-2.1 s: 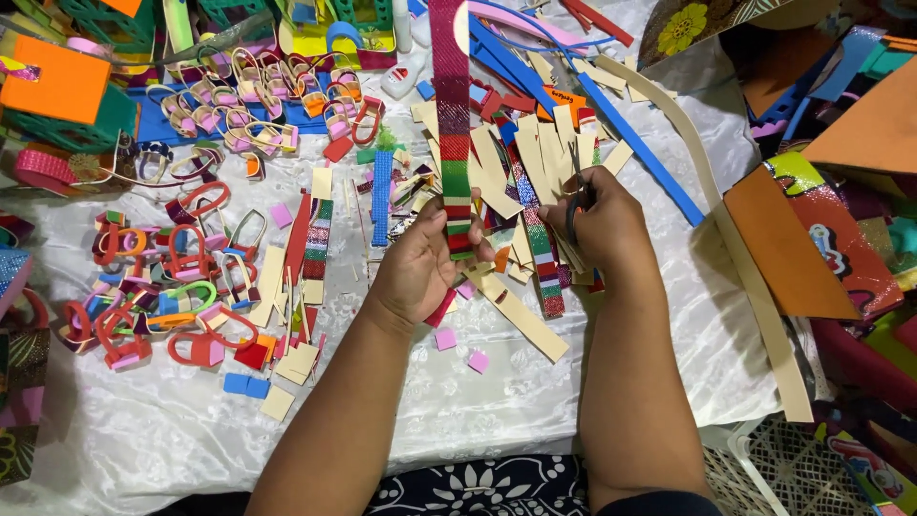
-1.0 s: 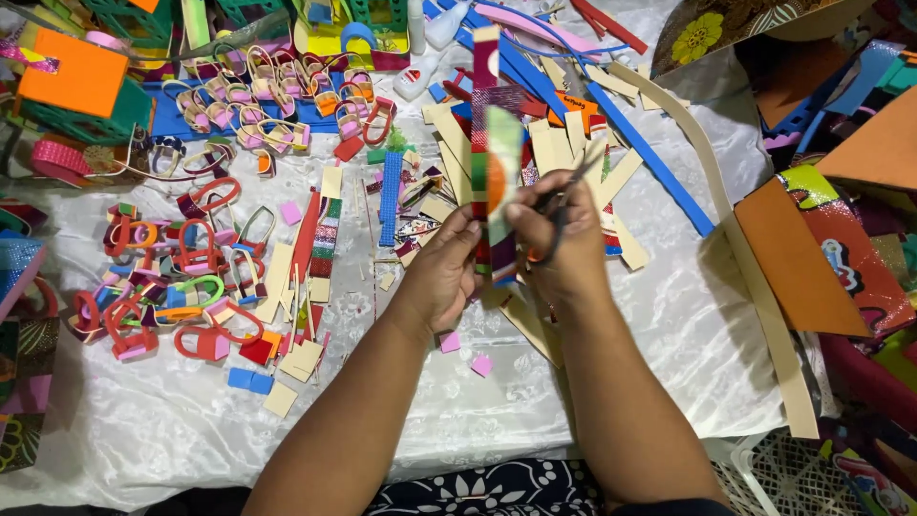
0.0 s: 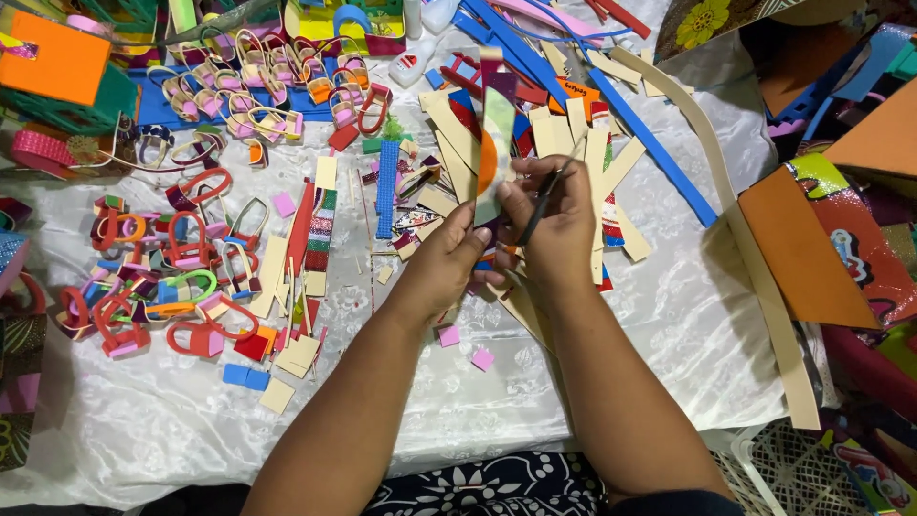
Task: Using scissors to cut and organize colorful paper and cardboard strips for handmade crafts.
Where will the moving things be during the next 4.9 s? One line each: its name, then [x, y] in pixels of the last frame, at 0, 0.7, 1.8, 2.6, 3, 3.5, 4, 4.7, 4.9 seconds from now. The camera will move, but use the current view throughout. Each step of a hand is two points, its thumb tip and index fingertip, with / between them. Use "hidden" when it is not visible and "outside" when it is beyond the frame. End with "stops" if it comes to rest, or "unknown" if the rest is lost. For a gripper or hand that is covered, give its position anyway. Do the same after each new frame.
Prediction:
black and orange scissors: [542, 205] [595, 193] [614, 199] [601, 185] [501, 234] [523, 272] [518, 272] [505, 266] [505, 270]
patterned strip with orange semicircle: [493, 158] [540, 170] [558, 200] [543, 183] [453, 253] [465, 240] [469, 245] [456, 239] [461, 243]
left hand: [489, 230]/[496, 197] [489, 244]/[512, 237] [490, 244]/[508, 254] [481, 232]/[487, 230] [464, 224]/[485, 222] [472, 245]/[483, 250] [482, 238]/[480, 261] [465, 241]/[463, 263] [461, 250]/[471, 258]
right hand: [499, 185]/[529, 171] [532, 183]/[573, 175] [555, 217]/[567, 175] [545, 176]/[578, 156] [447, 259]/[468, 236] [492, 313]/[478, 259] [489, 311]/[498, 278] [473, 299]/[478, 271] [475, 305]/[484, 275]

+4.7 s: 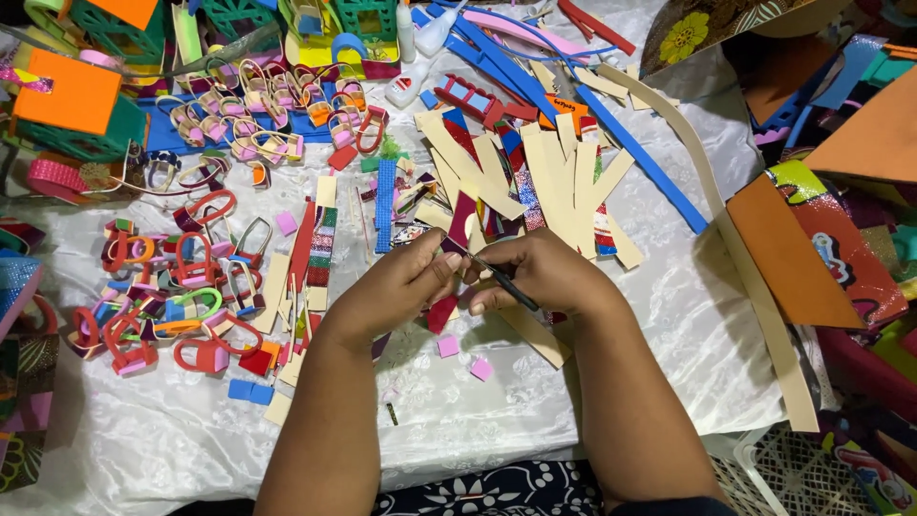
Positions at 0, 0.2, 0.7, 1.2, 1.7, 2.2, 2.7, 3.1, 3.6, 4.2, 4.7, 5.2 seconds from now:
black and orange scissors: [496, 277] [497, 280] [484, 277] [573, 226] [602, 175] [590, 177] [581, 164] [580, 167] [588, 167] [585, 172] [564, 173] [559, 162]
patterned strip with orange semicircle: [449, 252] [454, 256] [389, 279] [507, 166] [514, 182] stops
short maroon and cream piece: hidden hidden [447, 193] [443, 195] [430, 170] [300, 245] [300, 284] stops
short blue textured strip: [384, 205] [384, 205] [384, 205] [384, 205] [384, 205] [384, 205] [386, 195] [337, 226] [337, 232] [337, 240] stops
beige strip with oval hole: [537, 337] [537, 337] [537, 337] [537, 337] [537, 337] [537, 337] [537, 337] [537, 337] [537, 337] [542, 336] [402, 277] [473, 344]
left hand: [456, 254]/[455, 275] [454, 262]/[464, 270] [418, 235]/[434, 244] [431, 208]/[422, 176] [433, 213]/[438, 190] [293, 266]/[270, 238] [402, 234]/[376, 213] [338, 249]/[324, 244] [405, 197]/[393, 200] [508, 320]/[498, 289] [411, 247]/[418, 231] [478, 322]/[478, 310]
right hand: [465, 309]/[470, 282] [468, 315]/[476, 286] [457, 317]/[449, 274] [535, 219]/[550, 197] [550, 205]/[586, 174] [564, 194]/[603, 164] [568, 190]/[596, 154] [570, 190]/[594, 157] [575, 188]/[597, 156] [571, 193]/[593, 172] [562, 197]/[577, 184] [494, 212]/[498, 196]

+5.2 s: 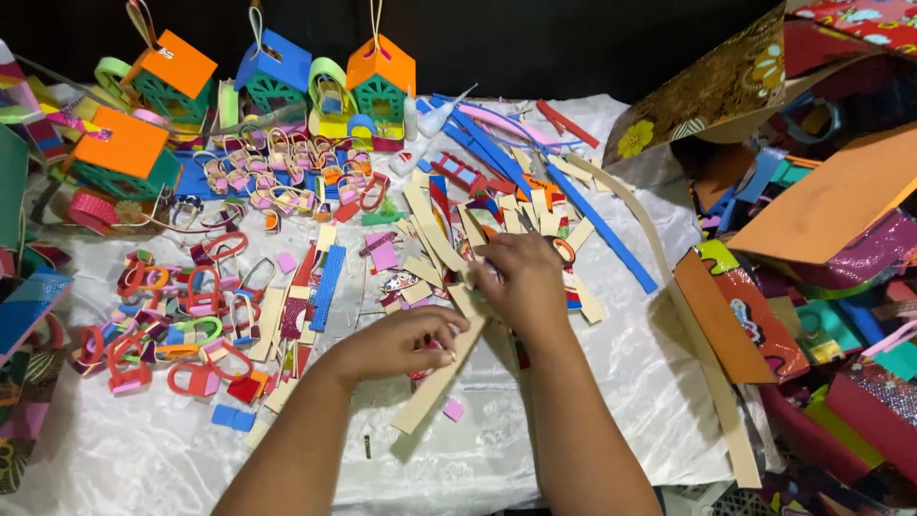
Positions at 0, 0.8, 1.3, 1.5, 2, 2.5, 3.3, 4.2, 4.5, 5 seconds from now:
black and orange scissors: [527, 226] [532, 243] [538, 254] [549, 257] [605, 252] [615, 246] stops
beige strip with oval hole: [441, 370] [371, 247] [346, 279] stops
bunch of beige and patterned strips: [487, 226] [487, 226] [487, 226] [487, 226] [538, 260] [536, 248] [521, 236] [515, 242] [537, 243] [554, 250]
red, green and blue patterned strip: hidden hidden hidden hidden hidden hidden hidden [498, 326] [516, 327] [502, 347]
left hand: [450, 360]/[451, 349] [359, 279]/[364, 254] [438, 300]/[470, 259] [436, 294]/[464, 276] [435, 259]/[451, 251] [503, 321]/[518, 315] [509, 330]/[504, 320] [474, 311]/[487, 301] [474, 310]/[484, 304] [486, 318]/[489, 316]
right hand: [471, 265]/[476, 252] [546, 251]/[548, 237] [549, 267]/[547, 247] [563, 262]/[562, 235] [636, 256]/[647, 231] [509, 259]/[550, 225] [490, 278]/[539, 213] [495, 297]/[526, 216] [527, 283]/[559, 201] [548, 280]/[584, 212]

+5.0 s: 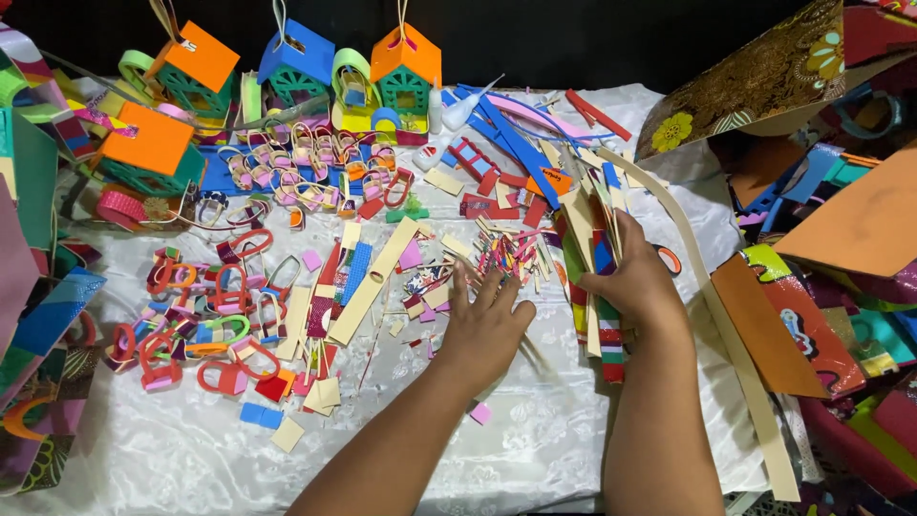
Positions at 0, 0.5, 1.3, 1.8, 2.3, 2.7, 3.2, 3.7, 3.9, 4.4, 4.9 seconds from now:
bunch of beige and patterned strips: [595, 258] [593, 266] [602, 252] [591, 265] [586, 240] [589, 231] [595, 233] [622, 269] stops
red, green and blue patterned strip: [530, 351] [533, 372] [517, 350] [515, 350] [514, 350] [513, 348] [488, 306] [569, 245] [576, 229] [630, 299] [630, 299]
short beige strips: hidden hidden hidden hidden hidden hidden [460, 247] [460, 247] [460, 247] [478, 251] [462, 254]
left hand: [514, 320]/[517, 319] [533, 321]/[533, 322] [517, 308]/[523, 307] [511, 309]/[520, 309] [508, 309]/[521, 308] [505, 308]/[519, 307] [468, 280]/[479, 273] [433, 269]/[444, 239] [452, 295]/[444, 260] [433, 326]/[428, 293] [470, 325]/[463, 282]
right hand: [581, 284]/[619, 212] [584, 270]/[626, 221] [587, 290]/[627, 216] [584, 283]/[631, 222] [566, 291]/[590, 226] [568, 289]/[580, 226] [568, 258]/[589, 224] [556, 267]/[555, 238] [541, 269]/[538, 251] [475, 285]/[494, 254] [470, 286]/[486, 270]

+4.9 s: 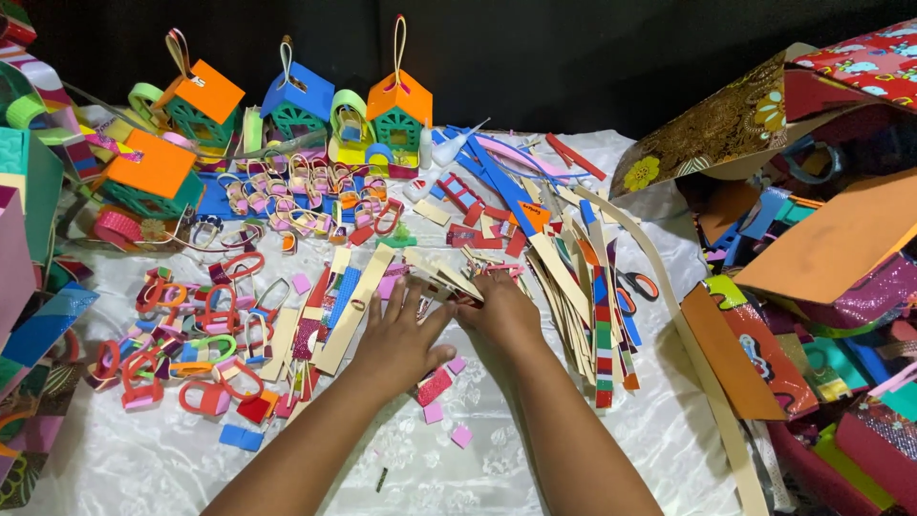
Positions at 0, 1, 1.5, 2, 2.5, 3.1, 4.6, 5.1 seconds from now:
short beige strips: [447, 278] [500, 254] [489, 263] [545, 251] [451, 304] [425, 266] [377, 251] [381, 260]
small maroon strip scrap: hidden hidden [392, 284] [379, 283] [365, 281] [336, 265] hidden hidden
left hand: [453, 349]/[448, 307] [428, 394]/[419, 382] [398, 348]/[396, 328] [388, 288]/[397, 285] [368, 287]/[361, 265] [335, 268]/[324, 250] [385, 309]/[362, 283] [369, 294]/[352, 283]
right hand: [454, 311]/[470, 296] [490, 280]/[507, 263] [478, 293]/[487, 287] [510, 269]/[519, 267] [446, 315]/[452, 314] [446, 290]/[447, 288] [421, 270]/[421, 262] [399, 288]/[400, 288]

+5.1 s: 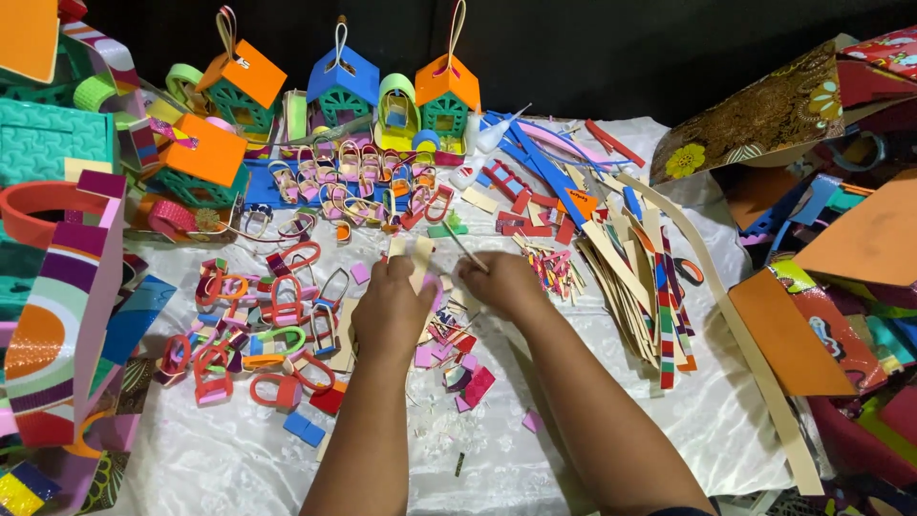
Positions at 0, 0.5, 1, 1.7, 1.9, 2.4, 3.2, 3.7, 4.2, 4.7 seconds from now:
beige strip with oval hole: [420, 258] [420, 258] [420, 258] [420, 258] [420, 258] [420, 258] [410, 306] [379, 300] [354, 296] [439, 292]
short beige strips: [464, 248] [456, 275] [461, 237] [476, 303] [434, 345] [458, 401] [470, 375] [411, 296] [402, 371] [508, 379]
left hand: [432, 283]/[412, 272] [417, 288]/[395, 267] [413, 289]/[393, 265] [397, 261]/[385, 246] [353, 245]/[385, 231] [366, 250]/[364, 224] [405, 307]/[402, 293] [379, 309]/[377, 309] [353, 311]/[352, 300] [442, 297]/[438, 287]
right hand: [464, 276]/[460, 276] [470, 300]/[455, 277] [467, 263]/[471, 252] [493, 332]/[466, 305] [468, 360]/[446, 321] [497, 366]/[506, 348] [466, 392]/[451, 388] [426, 326]/[415, 279] [424, 399]/[407, 350] [538, 397]/[501, 378]

